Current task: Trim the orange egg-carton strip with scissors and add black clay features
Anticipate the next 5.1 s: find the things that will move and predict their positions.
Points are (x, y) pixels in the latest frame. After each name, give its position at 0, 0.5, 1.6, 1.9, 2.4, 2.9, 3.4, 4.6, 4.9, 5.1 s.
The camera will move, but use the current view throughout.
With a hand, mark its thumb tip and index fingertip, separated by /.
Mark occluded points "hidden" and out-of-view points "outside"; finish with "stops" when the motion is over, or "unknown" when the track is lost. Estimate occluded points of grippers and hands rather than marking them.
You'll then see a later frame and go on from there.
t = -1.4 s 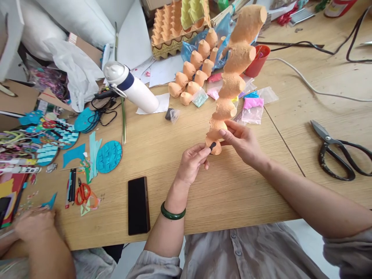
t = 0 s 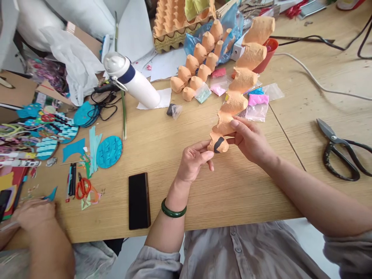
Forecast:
orange egg-carton strip: (241, 87) (243, 83) (180, 88) (157, 96) (177, 89) (201, 92) (206, 103) stops
black clay strip: (219, 144) (220, 144) (222, 145) (216, 142) (219, 144) (216, 143) (227, 142) hidden hidden hidden
left hand: (214, 152)/(218, 143) (219, 150)/(217, 149) (215, 145)/(212, 144) (206, 141)/(207, 139) (209, 140)/(206, 146) (187, 129)/(202, 138) (166, 130)/(193, 138) (210, 141)/(211, 141) (211, 140)/(212, 143) (211, 140)/(211, 147)
right hand: (229, 119)/(220, 125) (231, 123)/(219, 119) (227, 126)/(215, 123) (217, 135)/(214, 141) (216, 137)/(220, 148) (218, 130)/(223, 136) (225, 128)/(230, 134) (214, 145)/(209, 142) stops

